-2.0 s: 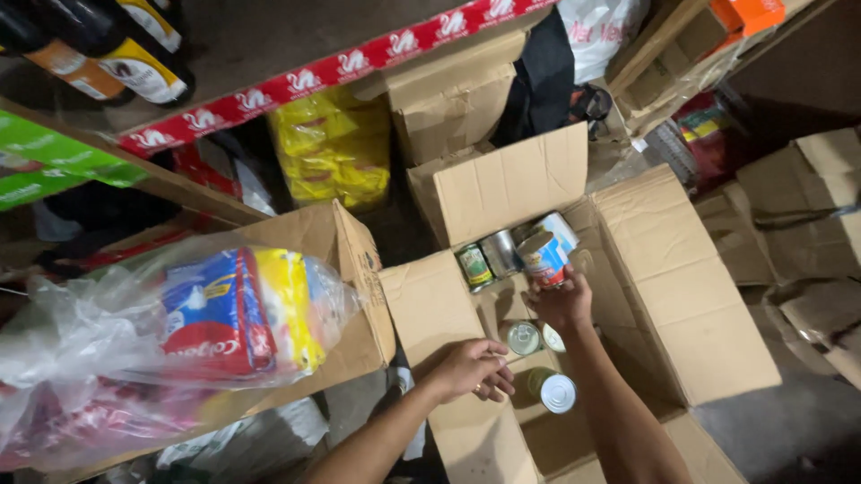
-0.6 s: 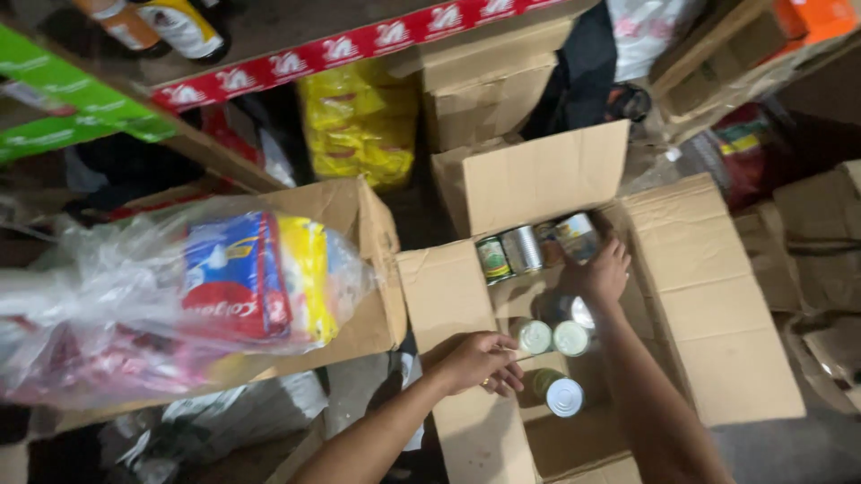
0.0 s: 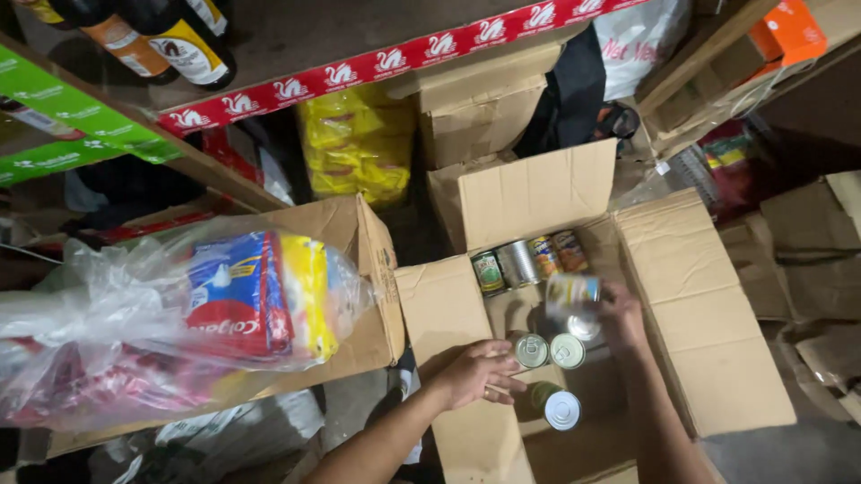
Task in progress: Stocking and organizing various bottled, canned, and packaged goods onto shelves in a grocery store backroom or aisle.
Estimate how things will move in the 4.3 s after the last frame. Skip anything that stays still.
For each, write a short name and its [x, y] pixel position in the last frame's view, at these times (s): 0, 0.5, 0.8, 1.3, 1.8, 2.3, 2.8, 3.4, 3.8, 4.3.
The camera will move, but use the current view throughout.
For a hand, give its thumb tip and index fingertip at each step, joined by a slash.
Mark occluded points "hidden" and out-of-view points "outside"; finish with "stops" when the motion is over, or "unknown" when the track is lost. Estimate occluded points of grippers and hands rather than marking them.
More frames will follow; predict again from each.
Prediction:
blue and red Alaska can: [583, 325] [583, 325] [578, 317] [589, 317] [583, 391] [494, 450] [444, 464] [336, 378] [257, 272] [219, 221]
light blue Doreen can: [573, 294] [517, 361] [512, 358] [509, 366] [499, 381] [469, 346] [456, 382] [365, 285] [274, 167] [247, 136]
left hand: [511, 359]/[511, 347] [516, 371]/[524, 368] [512, 367]/[522, 365] [511, 384]/[515, 351] [499, 399]/[507, 356] [482, 363]/[484, 327] [476, 405]/[477, 325] [411, 317]/[409, 228] [327, 212]/[335, 140] [312, 172]/[311, 105]
right hand: [587, 302]/[590, 286] [543, 318]/[540, 314] [560, 311]/[588, 312] [605, 320]/[605, 310] [627, 364]/[593, 336] [499, 427]/[526, 369] [456, 418]/[489, 357] [394, 329]/[416, 261] [341, 249]/[356, 174] [281, 212]/[359, 142]

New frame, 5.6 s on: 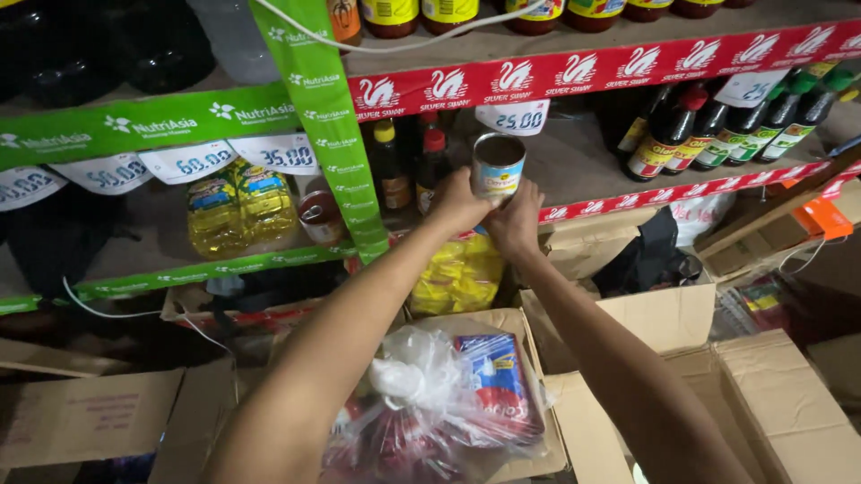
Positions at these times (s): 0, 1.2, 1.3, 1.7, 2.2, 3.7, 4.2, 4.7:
light blue Doreen can: [498, 169] [482, 149] stops
green and yellow pull-tab can: outside outside outside outside [698, 477] outside [762, 450] [791, 455]
green and yellow pull-tab can: [642, 475] [642, 475] [642, 475] [642, 475] [642, 475] hidden outside [666, 467]
left hand: [501, 202]/[487, 183] [503, 267]/[511, 240] [537, 322]/[545, 291] outside/[658, 477] outside outside [702, 466]/[684, 432] [712, 475]/[696, 406]
right hand: [483, 203]/[506, 177] [564, 251]/[569, 224] [595, 295]/[600, 274] [652, 458]/[656, 440] [657, 483]/[680, 455] [633, 474]/[655, 460] outside/[676, 443] [667, 465]/[673, 415]

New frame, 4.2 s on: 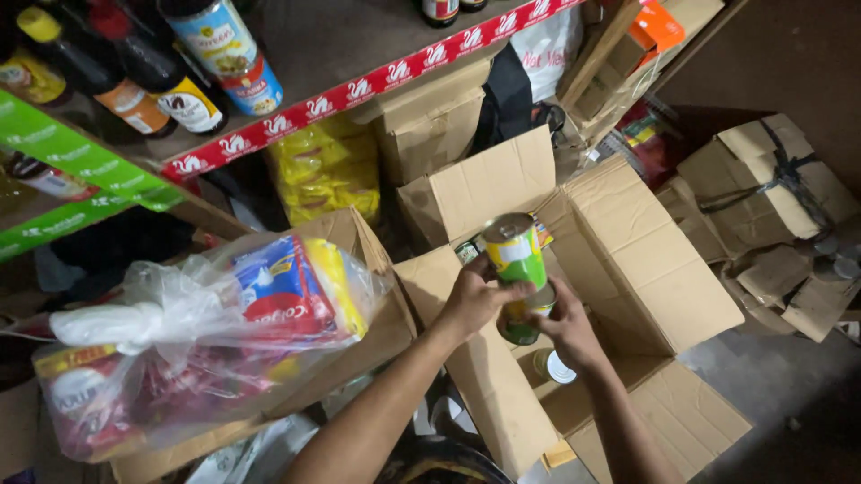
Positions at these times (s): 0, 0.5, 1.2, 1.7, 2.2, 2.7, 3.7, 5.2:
green and yellow pull-tab can: [515, 251] [509, 246] [357, 56] outside outside outside [279, 11] [279, 11]
green and yellow pull-tab can: [522, 320] [504, 297] [391, 144] [341, 87] [327, 56] [321, 58] [307, 62] [307, 62]
unlabeled silver can: [504, 238] [504, 238] [504, 238] [504, 238] [504, 238] [504, 238] [504, 238] [536, 278]
left hand: [532, 287]/[524, 263] [528, 291]/[516, 236] [400, 124]/[383, 64] [355, 62]/[326, 13] [328, 68]/[297, 24] [332, 78]/[295, 28] [368, 117]/[373, 100] [530, 290]/[521, 290]
right hand: [528, 316]/[531, 275] [508, 296]/[509, 251] [388, 135]/[398, 85] [337, 76]/[340, 27] [315, 49]/[335, 3] [306, 41]/[318, 14] [439, 102]/[438, 76] [551, 294]/[541, 295]

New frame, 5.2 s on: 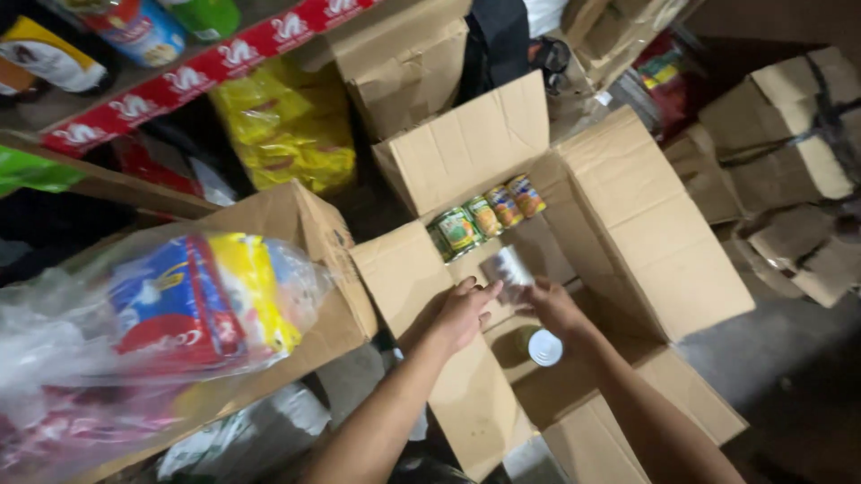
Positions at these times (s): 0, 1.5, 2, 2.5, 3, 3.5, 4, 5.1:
unlabeled silver can: [507, 272] [507, 347] [502, 345] [498, 316] [497, 313] [489, 338] [434, 242] outside
green can with plain silver lid: [541, 346] [544, 314] [530, 313] [566, 314] [540, 341] [538, 320] [490, 195] outside
left hand: [499, 284]/[491, 282] [523, 357]/[527, 304] [519, 355]/[516, 295] [490, 282]/[507, 287] [487, 275]/[520, 285] [477, 267]/[530, 273] [414, 177]/[433, 186] [301, 27]/outside
right hand: [525, 286]/[515, 284] [546, 321]/[570, 269] [524, 319]/[561, 259] [556, 335]/[598, 273] [528, 353]/[576, 291] [489, 339]/[525, 276] [463, 246]/[463, 199] outside

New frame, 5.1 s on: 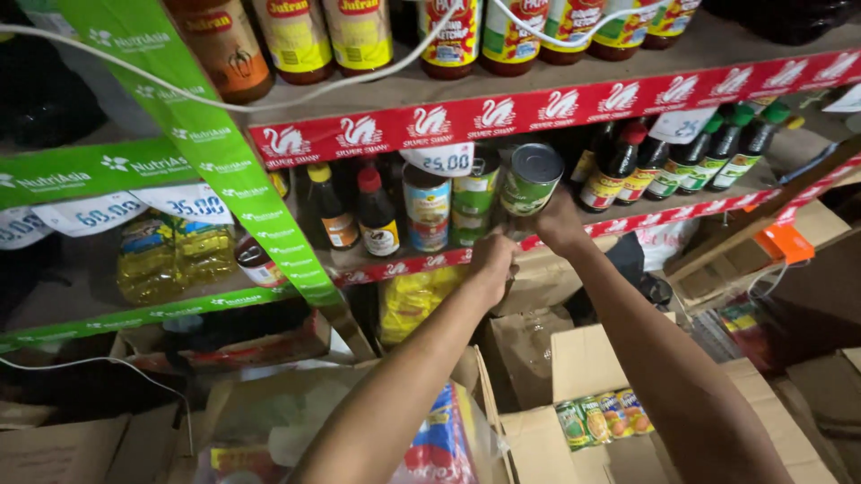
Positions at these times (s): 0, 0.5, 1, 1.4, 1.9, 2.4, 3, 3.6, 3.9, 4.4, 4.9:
slim yellow juice can: [615, 417] [615, 417] [615, 417] [615, 417] [615, 417] [602, 397] [633, 425] [617, 472] [623, 476] outside outside
slim yellow juice can: [635, 411] [635, 411] [635, 411] [635, 411] [635, 411] [635, 411] [635, 411] [628, 388] [610, 393] [676, 454] outside
left hand: [518, 247]/[516, 221] [518, 236]/[514, 221] [534, 240]/[525, 239] [630, 418]/[620, 400] outside/[589, 476] outside/[599, 479] outside/[596, 469] [620, 474]/[613, 468] [628, 478]/[620, 472] outside/[615, 464] outside/[667, 483]
right hand: [513, 224]/[514, 197] [499, 219]/[501, 198] [538, 235]/[554, 198] [632, 385]/[631, 364] [598, 428]/[604, 417] [587, 397]/[581, 401] [645, 443]/[634, 436] [619, 402]/[634, 380] [596, 403]/[616, 408] [682, 468]/[664, 462] outside/[702, 481]

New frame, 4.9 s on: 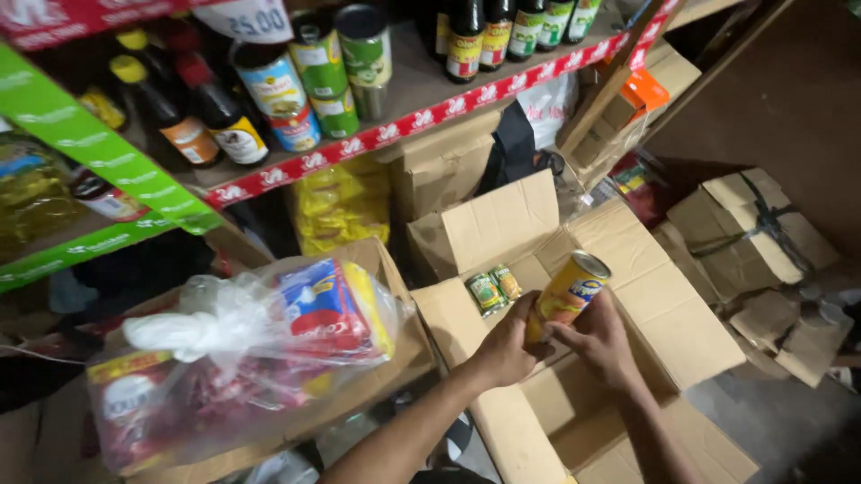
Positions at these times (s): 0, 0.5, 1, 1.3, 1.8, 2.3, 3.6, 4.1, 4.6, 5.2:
slim yellow juice can: [541, 327] [493, 194] [428, 93] [414, 98] [414, 89] [412, 87] [406, 68] stops
slim yellow juice can: [572, 289] [519, 156] [443, 34] [420, 40] [413, 32] [411, 28] [404, 7] [404, 7] hidden hidden
left hand: [547, 346]/[543, 293] [500, 219]/[483, 167] [441, 136]/[424, 102] [437, 144]/[415, 107] [443, 143]/[411, 106] [451, 140]/[411, 105] [457, 133]/[415, 98] [510, 194]/[510, 191] [509, 312]/[492, 300] [510, 318]/[485, 299]
right hand: [551, 322]/[567, 283] [493, 199]/[504, 159] [423, 77]/[457, 44] [408, 77]/[434, 42] [404, 75]/[417, 26] [404, 72]/[420, 29] [416, 69]/[413, 35] [532, 192]/[532, 186] [489, 292]/[513, 275] [493, 296]/[502, 289]

